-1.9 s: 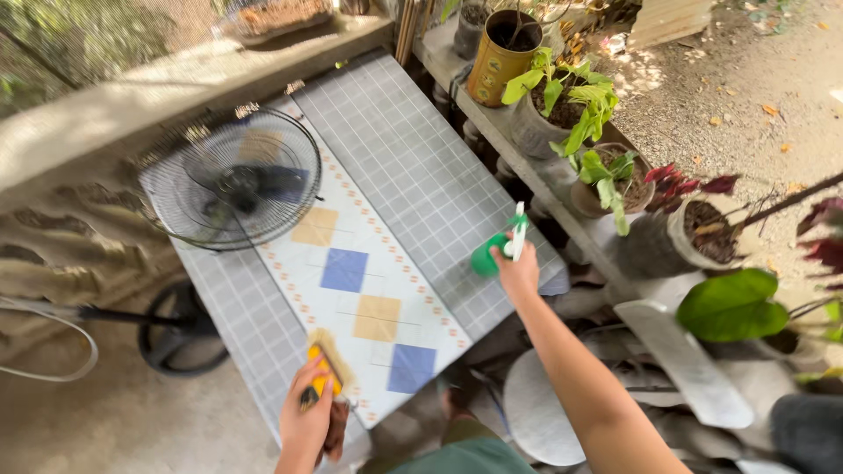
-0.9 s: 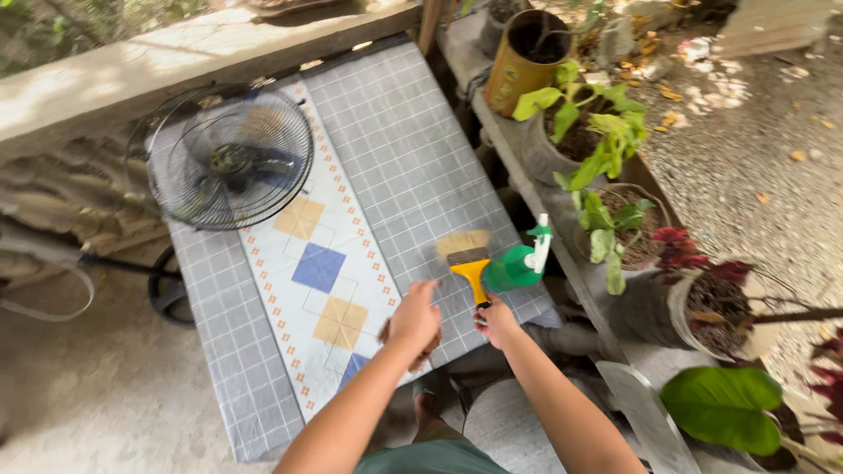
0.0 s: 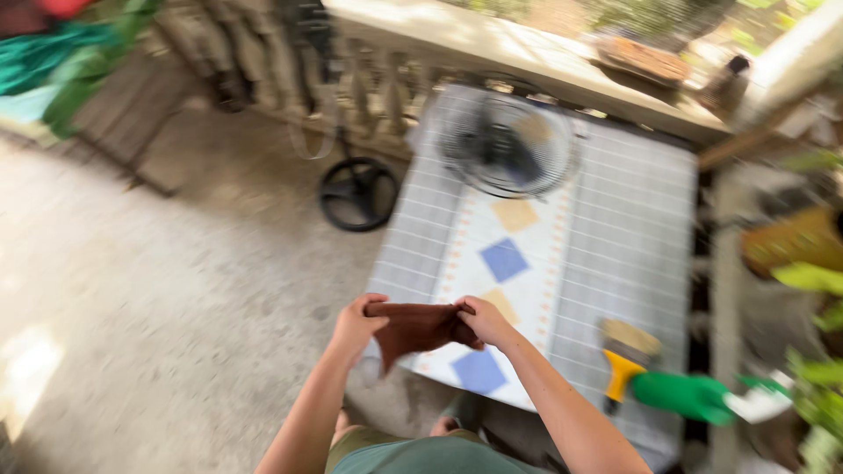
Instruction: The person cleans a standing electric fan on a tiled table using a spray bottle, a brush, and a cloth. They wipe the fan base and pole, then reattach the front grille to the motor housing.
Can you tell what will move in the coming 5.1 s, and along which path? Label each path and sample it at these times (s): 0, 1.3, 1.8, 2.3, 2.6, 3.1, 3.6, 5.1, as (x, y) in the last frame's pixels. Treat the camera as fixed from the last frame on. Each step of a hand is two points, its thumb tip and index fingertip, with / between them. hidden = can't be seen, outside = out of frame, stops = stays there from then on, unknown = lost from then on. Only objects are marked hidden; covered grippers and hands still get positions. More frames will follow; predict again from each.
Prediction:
brown cloth: (419, 329) (208, 107) (318, 101) (320, 77) (318, 76) (315, 76) (311, 75) (414, 232)
black fan stand with motor, pole and round base: (341, 136) (341, 136) (341, 136) (351, 121) (357, 125) (339, 114) (346, 122) (500, 244)
left hand: (386, 319)/(386, 298) (215, 131)/(213, 136) (265, 85)/(275, 88) (257, 90)/(265, 93) (240, 97)/(249, 100) (285, 87)/(296, 71) (289, 75)/(288, 73) (347, 217)/(378, 217)
right hand: (457, 315)/(453, 308) (215, 132)/(202, 120) (322, 96)/(336, 95) (314, 70)/(330, 63) (322, 67)/(332, 66) (281, 23)/(291, 19) (283, 74)/(326, 57) (422, 232)/(436, 226)

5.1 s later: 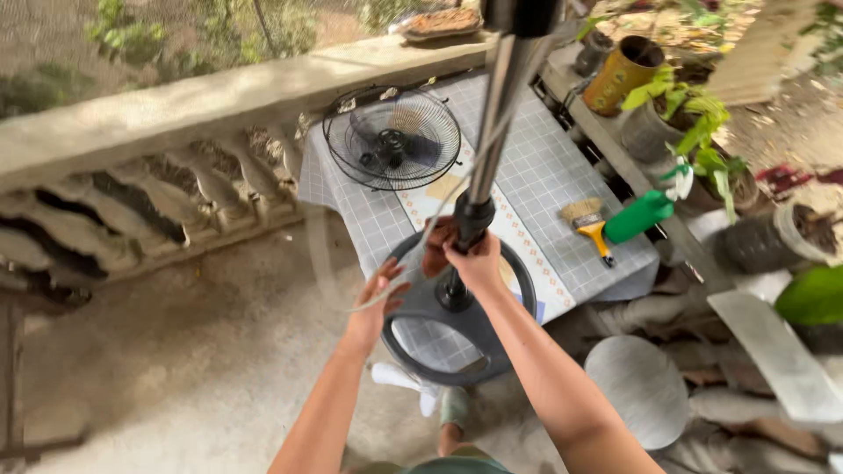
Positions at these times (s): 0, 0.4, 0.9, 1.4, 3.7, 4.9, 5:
brown cloth: (439, 246) (465, 220) (466, 209) (513, 168) (478, 220) (504, 170) (501, 172)
black fan stand with motor, pole and round base: (472, 217) (494, 200) (479, 200) (490, 178) (495, 202) (506, 156) (503, 159)
left hand: (383, 275)/(393, 260) (420, 301)/(422, 283) (484, 249)/(472, 213) (482, 181)/(487, 160) (385, 207)/(410, 199) (370, 224)/(394, 212) (372, 225)/(395, 213)
right hand: (444, 241)/(452, 228) (472, 224)/(482, 215) (463, 238)/(476, 206) (533, 184)/(515, 148) (483, 211)/(476, 202) (488, 186)/(488, 164) (481, 184)/(485, 164)

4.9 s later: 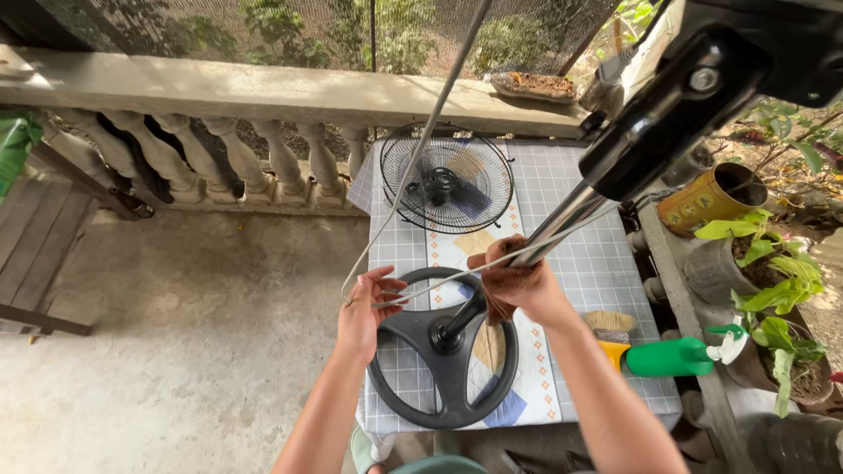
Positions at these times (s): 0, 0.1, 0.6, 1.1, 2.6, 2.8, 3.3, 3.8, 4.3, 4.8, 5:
brown cloth: (507, 276) (505, 277) (488, 303) (542, 322) (486, 294) (476, 306) (466, 335) (476, 339) (485, 343) (462, 315) (482, 342)
black fan stand with motor, pole and round base: (518, 261) (515, 262) (498, 288) (508, 296) (506, 281) (514, 284) (524, 276) (505, 290) (513, 293) (515, 280) (516, 279)
left hand: (362, 275)/(393, 271) (364, 277)/(393, 272) (364, 286)/(395, 284) (348, 268)/(347, 252) (380, 336)/(381, 320) (348, 363)/(350, 348) (388, 375)/(392, 365) (445, 349)/(439, 333) (463, 354)/(456, 321) (469, 352)/(448, 322) (465, 354)/(448, 324)
right hand: (486, 286)/(493, 265) (481, 281)/(492, 263) (467, 296)/(487, 289) (504, 325)/(529, 297) (467, 286)/(482, 278) (466, 299)/(468, 298) (460, 337)/(472, 316) (497, 341)/(495, 335) (482, 356)/(471, 328) (470, 317)/(457, 307) (482, 353)/(472, 339)

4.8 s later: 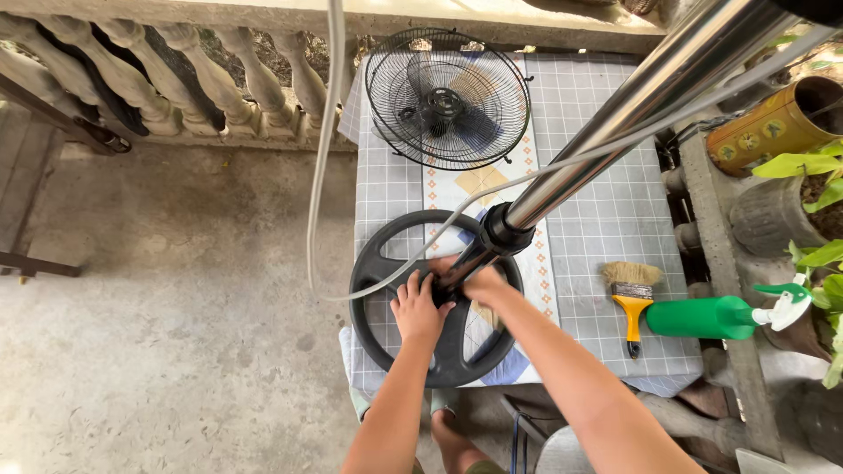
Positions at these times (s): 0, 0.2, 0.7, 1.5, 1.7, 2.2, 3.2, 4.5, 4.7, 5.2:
brown cloth: (445, 267) (468, 296) (455, 268) (465, 303) (465, 313) (457, 287) (518, 375) hidden hidden hidden
black fan stand with motor, pole and round base: (506, 229) (507, 229) (515, 239) (523, 234) (516, 230) (514, 239) (485, 237) (497, 238) (517, 231) (509, 239)
left hand: (452, 308)/(429, 275) (447, 310)/(429, 276) (440, 316)/(424, 277) (438, 308)/(429, 265) (440, 315)/(421, 278) (436, 310)/(428, 266) (441, 317)/(421, 271) (506, 293)/(464, 191) (512, 287)/(483, 190) (489, 279)/(492, 213)
right hand: (453, 269)/(440, 258) (467, 308)/(456, 292) (465, 283)/(449, 265) (469, 309)/(458, 280) (483, 323)/(472, 292) (467, 306)/(449, 278) (529, 383)/(515, 354) (441, 263)/(455, 233) (434, 280)/(450, 254) (464, 291)/(466, 279)

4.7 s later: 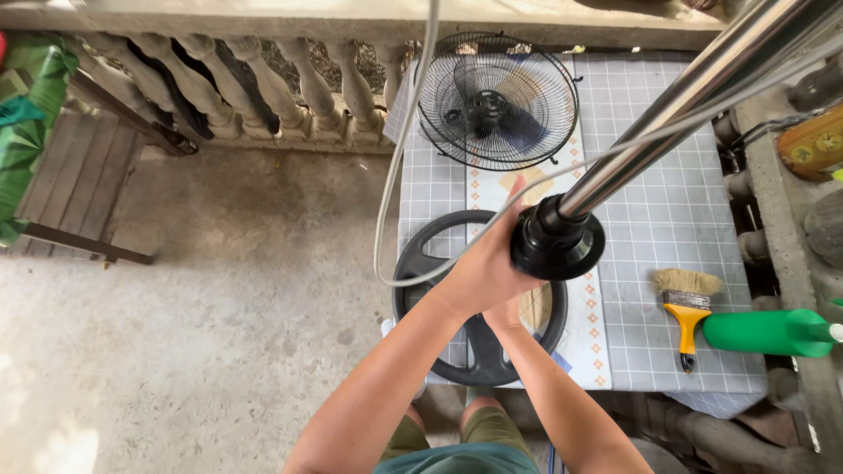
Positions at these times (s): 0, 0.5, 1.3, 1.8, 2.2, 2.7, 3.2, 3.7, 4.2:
brown cloth: hidden hidden hidden (491, 316) (498, 321) (507, 329) (516, 337) (513, 387) (606, 419)
black fan stand with motor, pole and round base: (557, 221) (549, 228) (539, 221) (528, 220) (538, 223) (561, 235) (553, 222) (578, 252) (578, 252)
left hand: (551, 276)/(524, 183) (527, 268)/(532, 206) (514, 246)/(542, 216) (506, 246)/(530, 210) (523, 265)/(533, 219) (495, 279)/(495, 241) (486, 310)/(468, 276) (488, 413)/(484, 381) (588, 443)/(586, 407)
right hand: (472, 273)/(488, 249) (501, 286)/(503, 275) (448, 293)/(450, 286) (454, 316)/(454, 308) (510, 295)/(509, 277) (503, 298)/(496, 290) (497, 354)/(474, 340) (546, 373)/(526, 356) (633, 431)/(618, 401)

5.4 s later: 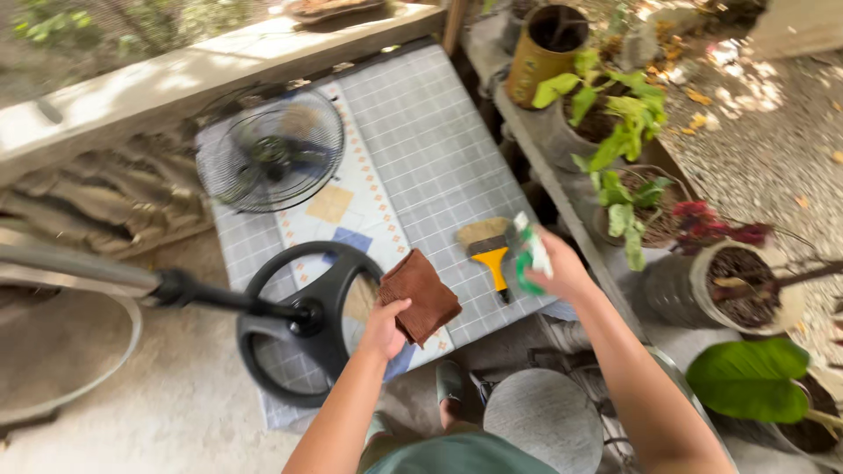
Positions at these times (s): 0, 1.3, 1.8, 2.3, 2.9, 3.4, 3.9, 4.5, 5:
green spray bottle: (524, 259) (541, 285) (531, 251) stops
brown cloth: (418, 295) (432, 317) (423, 341) (373, 355) (306, 332) (316, 346) (353, 356) (287, 376) (310, 375)
left hand: (408, 301)/(408, 280) (409, 303)/(429, 298) (388, 320)/(412, 316) (360, 364)/(352, 344) (262, 447)/(275, 434) (260, 449)/(277, 437) (271, 422)/(287, 413) (263, 417)/(286, 408) (237, 460)/(260, 447)
right hand: (525, 271)/(524, 237) (534, 284)/(555, 253) (511, 289)/(524, 265) (385, 366)/(374, 372) (304, 375)/(299, 337) (308, 381)/(303, 349) (348, 390)/(348, 360) (292, 413)/(271, 393) (318, 404)/(298, 401)

